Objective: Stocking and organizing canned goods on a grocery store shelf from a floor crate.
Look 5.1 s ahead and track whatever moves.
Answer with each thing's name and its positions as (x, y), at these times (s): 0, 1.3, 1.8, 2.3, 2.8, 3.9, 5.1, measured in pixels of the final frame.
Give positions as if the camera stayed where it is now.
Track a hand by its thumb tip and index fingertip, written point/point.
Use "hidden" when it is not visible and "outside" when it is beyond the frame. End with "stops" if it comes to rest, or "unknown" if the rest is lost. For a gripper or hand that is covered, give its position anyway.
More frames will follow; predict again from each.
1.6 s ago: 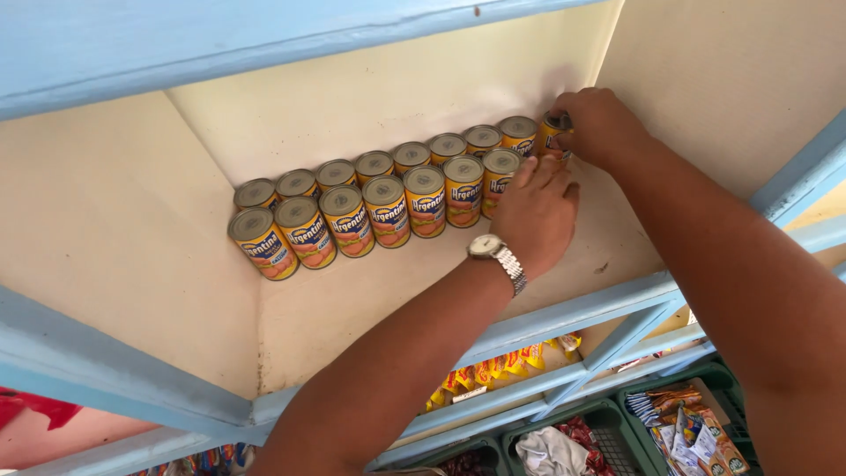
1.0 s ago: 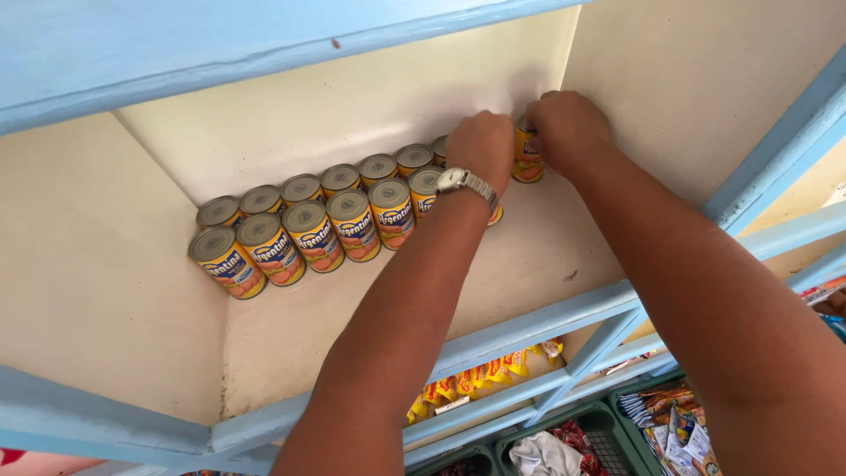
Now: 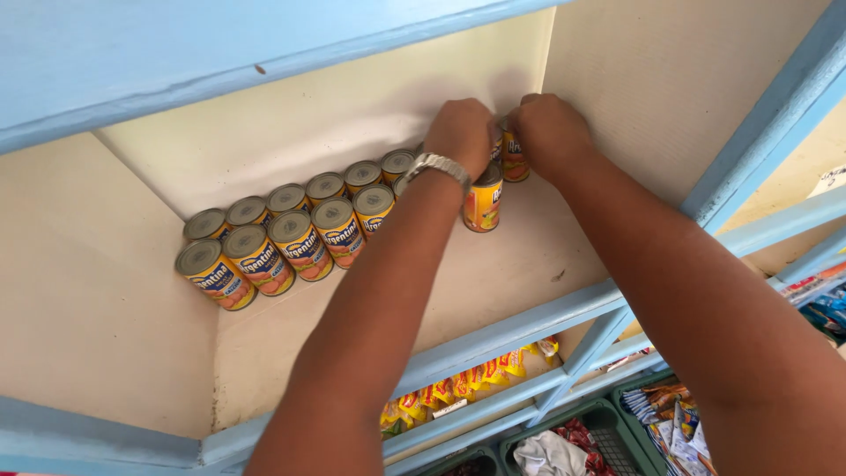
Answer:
left hand: (482, 124)/(485, 129) (425, 153)/(402, 138) (432, 150)/(409, 138) (363, 143)/(364, 148) (337, 190)/(301, 172) (280, 172)/(271, 169) (313, 195)/(276, 184)
right hand: (526, 135)/(518, 134) (461, 154)/(453, 147) (460, 154)/(451, 146) (437, 148)/(428, 142) (345, 181)/(369, 166) (358, 158)/(365, 149) (330, 196)/(346, 182)

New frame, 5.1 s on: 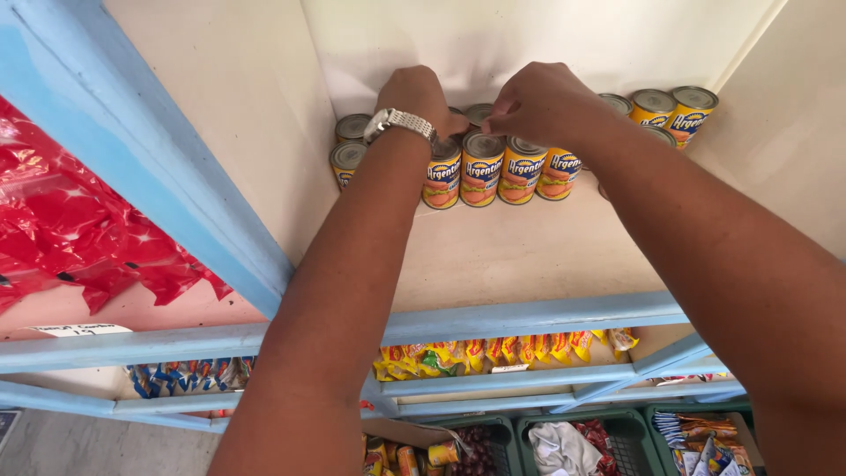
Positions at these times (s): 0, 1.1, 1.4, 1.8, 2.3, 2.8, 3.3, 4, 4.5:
yellow Argentina meat can: (638, 179) (638, 179) (638, 179) (638, 179) (638, 179) (633, 159) (623, 159) (629, 147) (629, 147)
left hand: (463, 128)/(429, 106) (513, 163)/(500, 116) (531, 175)/(526, 131) (553, 167)/(534, 125) (551, 175)/(537, 126) (524, 176)/(522, 125) (495, 177)/(487, 138) (508, 169)/(476, 147) (455, 167)/(438, 134)
right hand: (488, 132)/(504, 124) (579, 160)/(580, 105) (576, 169)/(587, 122) (584, 165)/(598, 124) (597, 171)/(604, 114) (634, 160)/(642, 115) (618, 166)/(647, 104) (536, 175)/(532, 125) (533, 170)/(530, 113)

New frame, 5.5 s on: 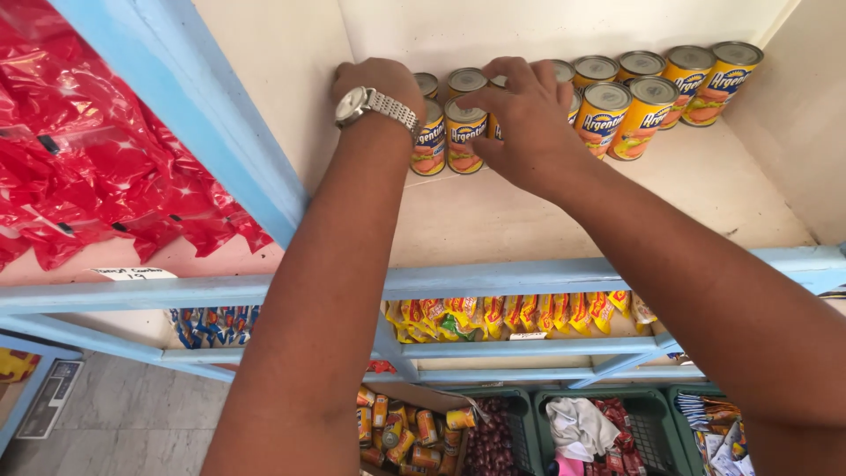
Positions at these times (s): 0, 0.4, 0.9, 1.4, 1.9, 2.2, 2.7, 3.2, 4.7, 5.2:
left hand: (408, 95)/(391, 83) (396, 84)/(388, 86) (425, 83)/(409, 61) (442, 97)/(418, 70) (455, 322)/(450, 285) (391, 429)/(390, 406) (383, 467)/(381, 456) (403, 463)/(401, 459) (377, 393)/(381, 375) (375, 401)/(375, 383)
right hand: (480, 151)/(464, 109) (475, 155)/(462, 117) (492, 201)/(491, 160) (510, 213)/(514, 179) (502, 289)/(506, 269) (452, 409)/(443, 394) (445, 463)/(438, 445) (423, 458)/(419, 447) (382, 409)/(377, 412) (393, 413)/(388, 416)

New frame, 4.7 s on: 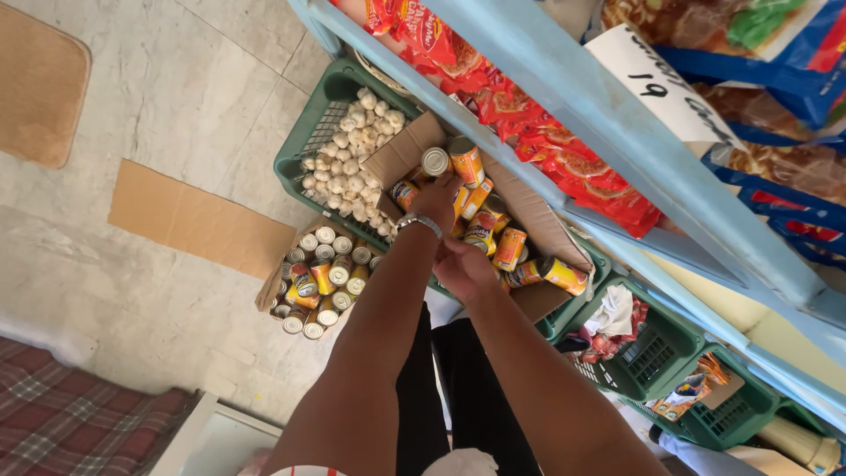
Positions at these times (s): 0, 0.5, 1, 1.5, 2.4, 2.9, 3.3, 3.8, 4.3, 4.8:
yellow Argentina meat can: hidden (443, 198) (459, 293) (499, 406) outside hidden hidden hidden hidden hidden
left hand: (445, 202)/(462, 179) (450, 228)/(466, 203) (427, 300)/(443, 273) (464, 416)/(481, 395) outside unknown
right hand: (445, 236)/(433, 231) (458, 253)/(447, 249) (480, 311)/(473, 296) (533, 403)/(524, 402) outside unknown

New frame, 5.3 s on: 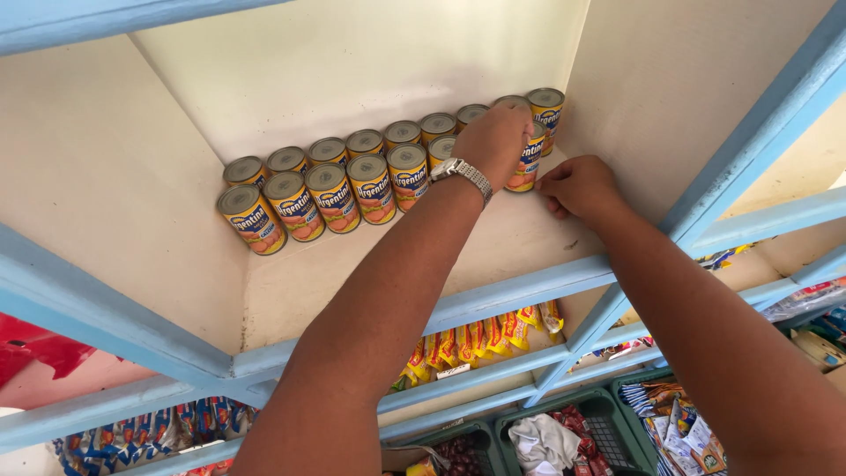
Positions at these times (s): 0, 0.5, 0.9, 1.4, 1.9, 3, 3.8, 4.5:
yellow Argentina meat can: hidden hidden hidden (484, 172) (483, 170) (491, 167) (492, 172) (420, 218)
left hand: (526, 128)/(525, 132) (528, 127)/(526, 132) (530, 142)/(532, 141) (512, 139)/(513, 126) (485, 152)/(480, 150) (490, 142)/(485, 149) (496, 152)/(496, 150) outside/(362, 459)
right hand: (539, 186)/(544, 189) (530, 193)/(537, 185) (532, 193)/(537, 185) (535, 189)/(538, 181) (536, 190)/(540, 182) (539, 188)/(543, 179) (541, 189)/(548, 175) outside/(424, 465)

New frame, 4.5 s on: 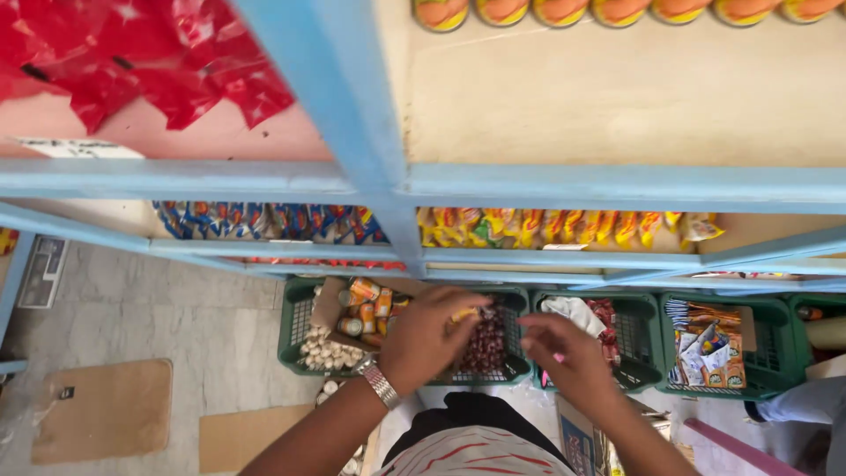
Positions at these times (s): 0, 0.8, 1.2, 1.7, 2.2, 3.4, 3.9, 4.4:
yellow Argentina meat can: hidden hidden hidden hidden (341, 289) (378, 284) (385, 305) (418, 359)
left hand: (476, 317)/(486, 301) (391, 358)/(391, 354) (379, 326)/(382, 322) (353, 285)/(341, 275) (357, 305)/(343, 286) (367, 303)/(354, 283) (374, 332)/(361, 311) (381, 393)/(379, 362)
right hand: (525, 346)/(521, 324) (432, 362)/(431, 353) (404, 330)/(403, 324) (394, 291)/(393, 290) (383, 282)/(382, 279) (398, 283)/(399, 279) (406, 312)/(407, 303) (457, 360)/(456, 353)

